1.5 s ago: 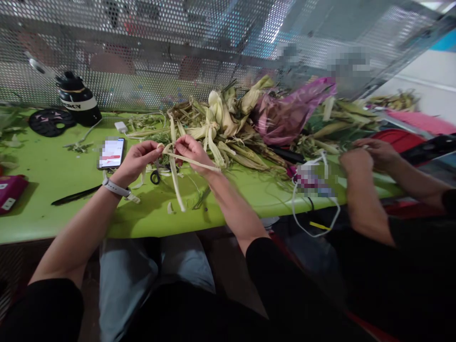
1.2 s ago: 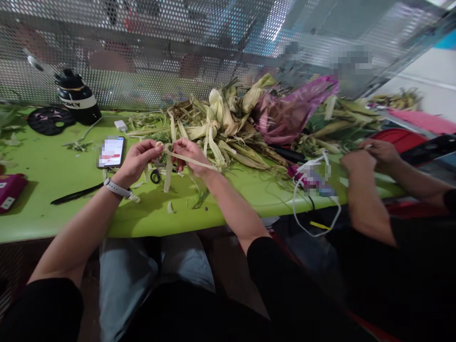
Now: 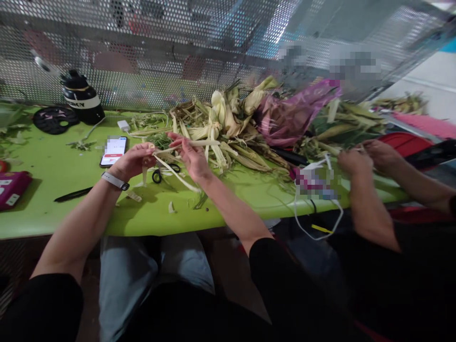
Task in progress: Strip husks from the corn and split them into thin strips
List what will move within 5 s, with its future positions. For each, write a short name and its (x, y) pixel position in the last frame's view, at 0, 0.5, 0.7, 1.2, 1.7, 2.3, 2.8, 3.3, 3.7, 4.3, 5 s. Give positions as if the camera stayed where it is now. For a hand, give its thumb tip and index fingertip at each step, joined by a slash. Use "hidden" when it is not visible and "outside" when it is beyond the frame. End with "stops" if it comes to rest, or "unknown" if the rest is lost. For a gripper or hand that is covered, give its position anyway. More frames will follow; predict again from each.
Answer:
knotted corn husk strips: (156, 153) (163, 152) (163, 155) (163, 154) (164, 154) (169, 152) (168, 150) (170, 146) (167, 146) (175, 153) (177, 162)
left hand: (155, 151)/(150, 155) (166, 158)/(158, 153) (166, 158)/(158, 154) (166, 157)/(157, 154) (167, 158)/(158, 154) (171, 156)/(163, 154) (171, 156)/(165, 154) (172, 156)/(166, 152) (168, 152)/(159, 147) (176, 162)/(170, 156) (174, 168)/(175, 170)
right hand: (182, 139)/(170, 146) (177, 141)/(166, 151) (168, 151)/(167, 164) (167, 162)/(171, 174) (162, 157)/(170, 163) (169, 154)/(172, 161) (169, 151)/(174, 148) (172, 149)/(171, 143) (171, 151)/(173, 143) (173, 145)/(178, 151) (170, 146)/(177, 151)

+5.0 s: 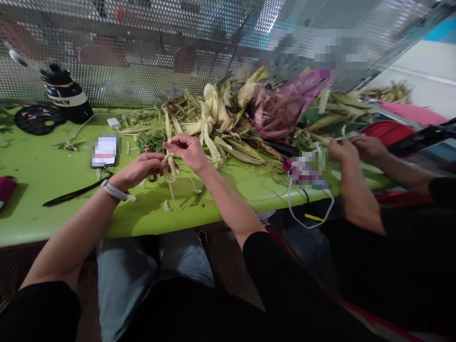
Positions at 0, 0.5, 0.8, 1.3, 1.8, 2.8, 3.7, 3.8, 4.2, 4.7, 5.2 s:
knotted corn husk strips: (170, 160) (176, 170) (175, 166) (177, 172) (168, 154) (154, 143) (149, 141) (151, 142) (150, 144) (150, 141) (161, 147)
left hand: (167, 166)/(168, 168) (173, 178)/(179, 181) (171, 170)/(178, 171) (179, 171)/(181, 180) (169, 155)/(170, 158) (159, 144)/(166, 143) (154, 140)/(159, 139) (158, 143)/(160, 143) (159, 145)/(155, 151) (155, 141)/(151, 152) (163, 155)/(161, 162)
right hand: (161, 144)/(169, 149) (171, 132)/(174, 141) (174, 130)/(171, 145) (170, 134)/(171, 145) (176, 135)/(179, 143) (172, 143)/(172, 149) (155, 154)/(162, 165) (168, 136)/(170, 156) (163, 145)/(167, 159) (177, 131)/(167, 146) (165, 143)/(164, 144)

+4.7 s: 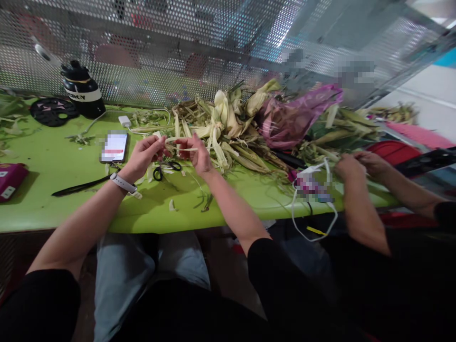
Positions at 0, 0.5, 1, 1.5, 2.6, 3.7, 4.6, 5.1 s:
knotted corn husk strips: (162, 140) (172, 146) (172, 152) (177, 152) (172, 148) (170, 148) (166, 145) (163, 141)
left hand: (167, 140)/(162, 150) (173, 155)/(170, 161) (172, 155)/(171, 161) (184, 162)/(175, 173) (176, 149)/(175, 158) (175, 150)/(172, 156) (173, 148)/(173, 150) (171, 144)/(171, 144)
right hand: (189, 132)/(177, 146) (176, 143)/(175, 144) (192, 129)/(183, 139) (175, 143)/(174, 152) (183, 137)/(177, 147) (182, 140)/(183, 138) (162, 163)/(171, 168) (166, 155)/(174, 164)

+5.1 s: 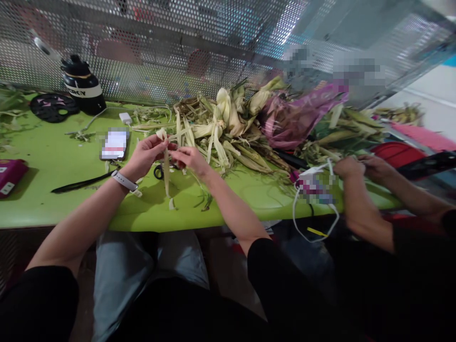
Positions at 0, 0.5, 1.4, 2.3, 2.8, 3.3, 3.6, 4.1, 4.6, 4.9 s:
knotted corn husk strips: (164, 139) (173, 143) (167, 144) (175, 149) (171, 147) (164, 140) (156, 140) (170, 143) (169, 142) (157, 137)
left hand: (172, 142)/(172, 142) (178, 154)/(177, 157) (174, 148)/(169, 156) (186, 166)/(180, 173) (173, 145)/(176, 153) (170, 140)/(171, 139) (160, 136)/(160, 138) (172, 148)/(171, 149) (170, 147)/(166, 146) (158, 138)/(149, 135)
right hand: (166, 153)/(175, 163) (177, 138)/(177, 152) (171, 155)/(177, 159) (167, 148)/(172, 153) (186, 135)/(185, 135) (154, 164)/(161, 168) (163, 156)/(166, 158) (174, 145)/(177, 150) (171, 146)/(179, 146) (172, 152)/(178, 135)

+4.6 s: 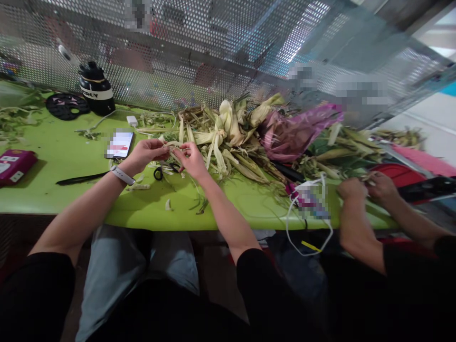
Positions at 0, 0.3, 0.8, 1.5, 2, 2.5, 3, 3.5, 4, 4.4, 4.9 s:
knotted corn husk strips: (171, 145) (161, 140) (176, 150) (176, 148) (174, 149) (165, 148) (168, 151) (175, 148) (170, 146) (169, 149) (169, 151)
left hand: (172, 150)/(169, 149) (161, 141)/(153, 138) (173, 162)/(176, 156) (176, 158)/(173, 147) (172, 153)/(171, 145) (167, 151)/(167, 143) (170, 150)/(170, 151) (176, 153)/(172, 154) (173, 150)/(166, 150) (173, 151)/(164, 152) (170, 154)/(163, 156)
right hand: (173, 149)/(180, 150) (173, 155)/(180, 140) (183, 144)/(181, 148) (181, 145)/(181, 150) (182, 147)/(182, 150) (166, 165)/(160, 160) (169, 160)/(164, 157) (179, 146)/(180, 149) (175, 148)/(179, 154) (174, 155)/(180, 160) (179, 147)/(177, 151)

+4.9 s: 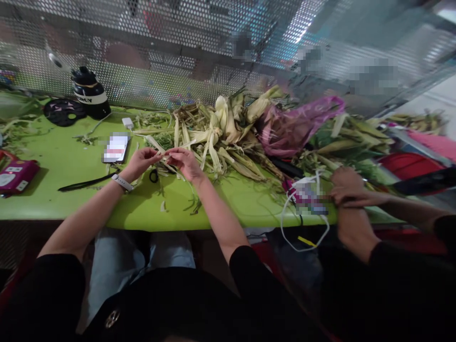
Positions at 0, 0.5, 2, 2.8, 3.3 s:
left hand: (164, 157)/(158, 158) (162, 158)/(158, 156) (162, 164)/(153, 161) stops
right hand: (170, 152)/(170, 154) (156, 165)/(162, 166) (161, 162)/(165, 172) (162, 160)/(166, 166) (162, 161)/(162, 164)

